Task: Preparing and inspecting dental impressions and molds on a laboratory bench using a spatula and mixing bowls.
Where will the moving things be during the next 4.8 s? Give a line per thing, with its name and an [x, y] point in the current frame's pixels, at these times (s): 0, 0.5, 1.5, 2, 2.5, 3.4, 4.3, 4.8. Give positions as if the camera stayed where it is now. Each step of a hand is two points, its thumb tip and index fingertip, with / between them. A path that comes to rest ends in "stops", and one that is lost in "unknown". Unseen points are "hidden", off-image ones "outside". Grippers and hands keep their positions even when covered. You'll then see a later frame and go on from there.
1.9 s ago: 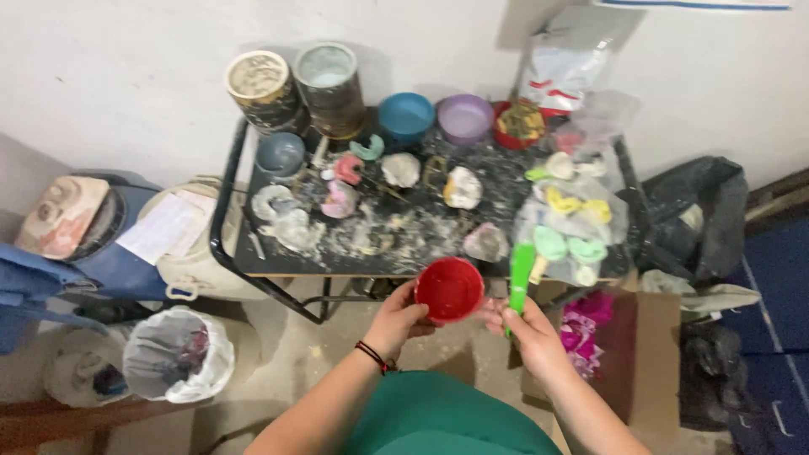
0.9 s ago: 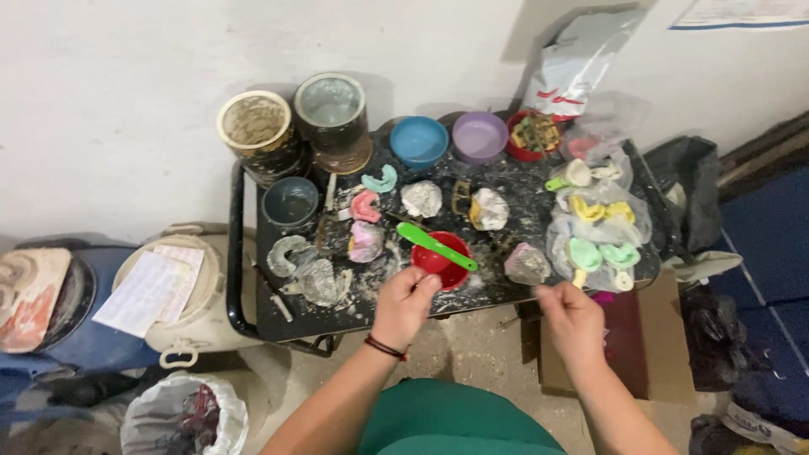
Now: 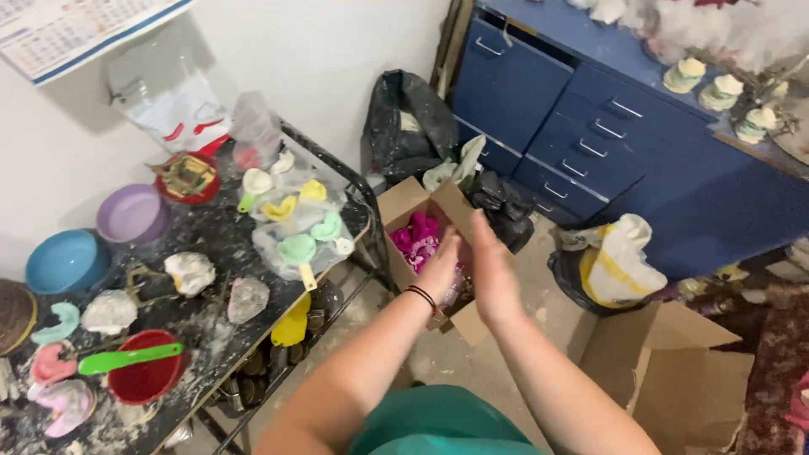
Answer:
left hand: [461, 243]/[458, 234] [472, 237]/[465, 223] [461, 233]/[450, 230] [403, 234]/[412, 215] [347, 254]/[356, 233] [274, 344]/[299, 311] [140, 320]/[104, 275] [167, 296]/[149, 263]
right hand: [493, 260]/[484, 227] [496, 219]/[477, 207] [443, 287]/[434, 239] [402, 303]/[395, 253] [375, 292]/[355, 259] [279, 343]/[265, 313] [278, 338]/[275, 316] [286, 280]/[279, 272]

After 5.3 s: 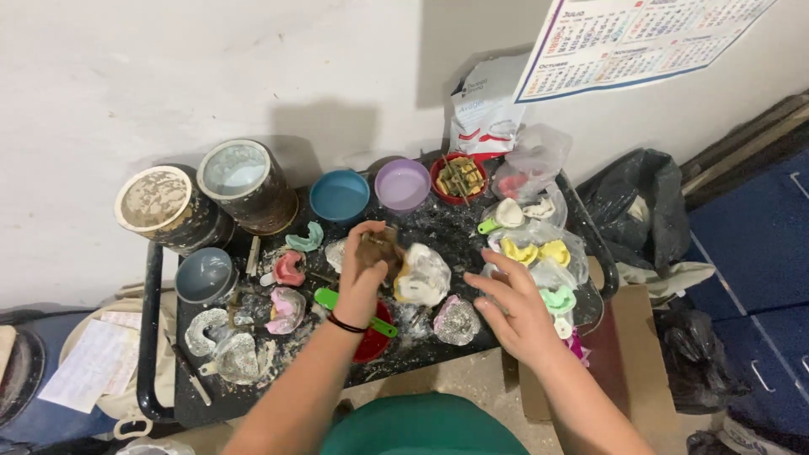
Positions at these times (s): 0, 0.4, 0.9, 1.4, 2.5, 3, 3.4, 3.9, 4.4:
metal articulator with horseshoe-shaped green and yellow cast: [389, 263] [386, 286] [368, 321] [373, 334] [381, 346] [354, 340] [343, 340] [297, 324] [236, 332]
white horseshoe-shaped dental mold: [423, 274] [395, 303] [381, 317] [389, 330] [452, 321] [468, 311] [450, 304] [457, 245] [448, 235]
left hand: [386, 265]/[386, 230] [377, 263]/[394, 255] [375, 278]/[393, 279] [382, 290]/[399, 290] [386, 314]/[398, 306] [354, 304]/[367, 295] [339, 308]/[352, 298] [288, 306]/[293, 279] [232, 308]/[240, 278]
right hand: [479, 294]/[467, 275] [403, 329]/[400, 294] [381, 345]/[372, 318] [392, 361]/[383, 334] [484, 317]/[474, 297] [492, 314]/[475, 292] [460, 303]/[457, 291] [472, 245]/[471, 232] [445, 235]/[487, 225]

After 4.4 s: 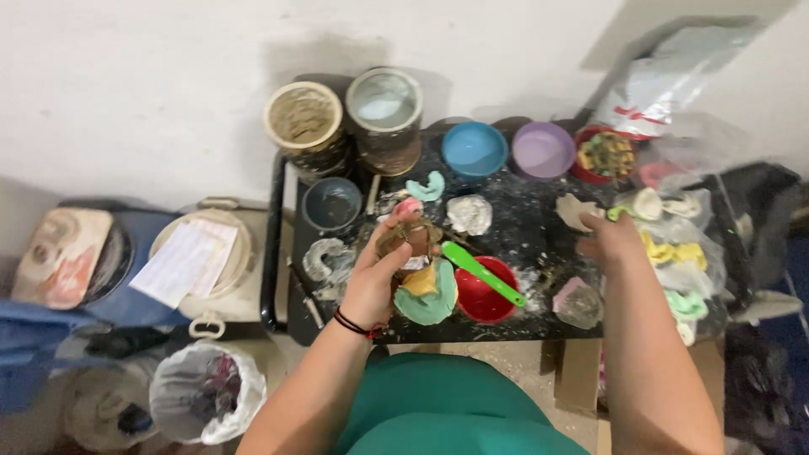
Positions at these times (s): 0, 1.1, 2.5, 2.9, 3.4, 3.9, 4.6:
metal articulator with horseshoe-shaped green and yellow cast: [418, 268] [345, 297] [368, 314] stops
metal articulator with round green and yellow cast: [459, 234] [459, 234] [511, 238] [537, 263] [554, 283] [554, 293] [549, 301]
white round dental mold: [469, 214] [469, 214] [485, 236] [514, 260] [533, 275] [531, 287] [524, 294]
left hand: [408, 243]/[408, 214] [336, 294]/[327, 272] [512, 283]/[519, 203] [535, 316]/[555, 229] [553, 329]/[570, 241] [547, 338]/[581, 260] [542, 350]/[579, 264]
right hand: [583, 213]/[624, 211] [507, 222]/[506, 214] [518, 286]/[538, 253] [542, 297]/[555, 270] [558, 308]/[583, 282] [546, 321]/[564, 291] [541, 332]/[553, 298]

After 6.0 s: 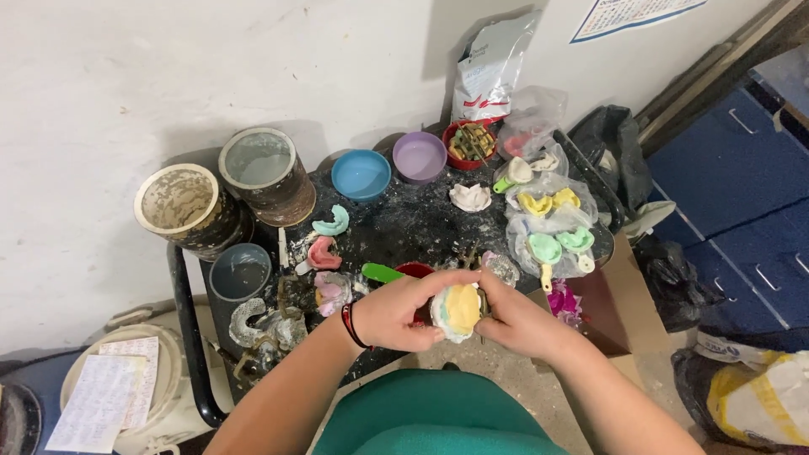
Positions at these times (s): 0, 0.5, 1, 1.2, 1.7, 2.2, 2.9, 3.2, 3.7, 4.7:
metal articulator with horseshoe-shaped green and yellow cast: [257, 364] [257, 364] [257, 364] [257, 364] [257, 364] [257, 364] [257, 364] [257, 364] [257, 364] [236, 386]
metal articulator with round green and yellow cast: [465, 307] [466, 306] [467, 304] [463, 314] [462, 318] [514, 267] [578, 310] [558, 303] [338, 267] [169, 350]
white round dental mold: [449, 315] [450, 314] [449, 310] [445, 305] [441, 307] [448, 316] [423, 222] [425, 217] [428, 208] [428, 208]
left hand: [437, 333]/[468, 276] [439, 333]/[470, 279] [436, 332]/[463, 267] [441, 279]/[465, 265] [444, 277]/[455, 301] [429, 258]/[453, 288] [423, 212]/[434, 204] [439, 209]/[446, 199] [347, 270]/[335, 239] [188, 354]/[166, 322]
right hand: [480, 329]/[464, 293] [482, 322]/[458, 284] [476, 324]/[467, 292] [485, 311]/[475, 287] [489, 318]/[477, 293] [499, 278]/[490, 259] [556, 311]/[540, 295] [540, 311]/[529, 303] [372, 314]/[348, 289] [291, 344]/[301, 351]

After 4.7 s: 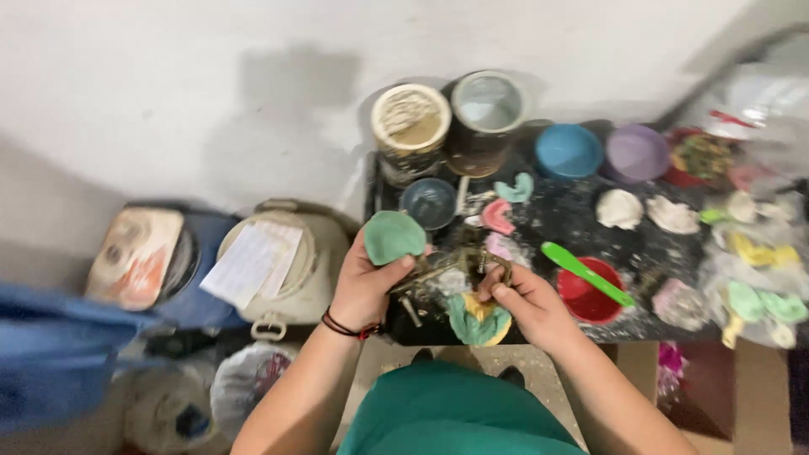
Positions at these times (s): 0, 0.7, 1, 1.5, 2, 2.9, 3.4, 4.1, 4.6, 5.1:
metal articulator with horseshoe-shaped green and yellow cast: [480, 306] outside outside outside outside outside outside hidden hidden hidden
metal articulator with round green and yellow cast: [402, 248] outside outside outside outside outside outside hidden hidden hidden
left hand: [417, 258]/[405, 223] outside outside outside outside unknown
right hand: [491, 287]/[491, 297] outside outside outside outside outside outside outside outside outside

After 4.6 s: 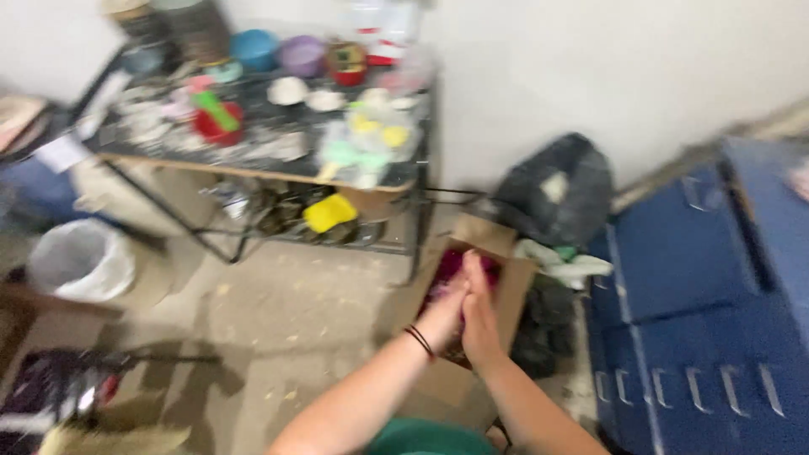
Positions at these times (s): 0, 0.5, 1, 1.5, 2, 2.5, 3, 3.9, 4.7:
green spatula: [217, 110] [217, 110] [217, 110] [217, 110] [217, 110] [217, 110] [206, 106] [202, 97] [202, 97]
left hand: [461, 286]/[459, 273] [228, 318]/[218, 337] [120, 258]/[63, 240] [113, 149]/[89, 161] [138, 124]/[149, 123] [121, 119]/[127, 116] [117, 123]/[118, 120] [119, 111]/[116, 103] [101, 81]/[107, 82]
right hand: [479, 292]/[473, 259] [399, 302]/[411, 314] [286, 220]/[283, 219] [289, 120]/[280, 134] [247, 95]/[262, 97] [209, 120]/[214, 114] [191, 106]/[207, 128] [215, 116]/[223, 118] [227, 116]/[235, 128]

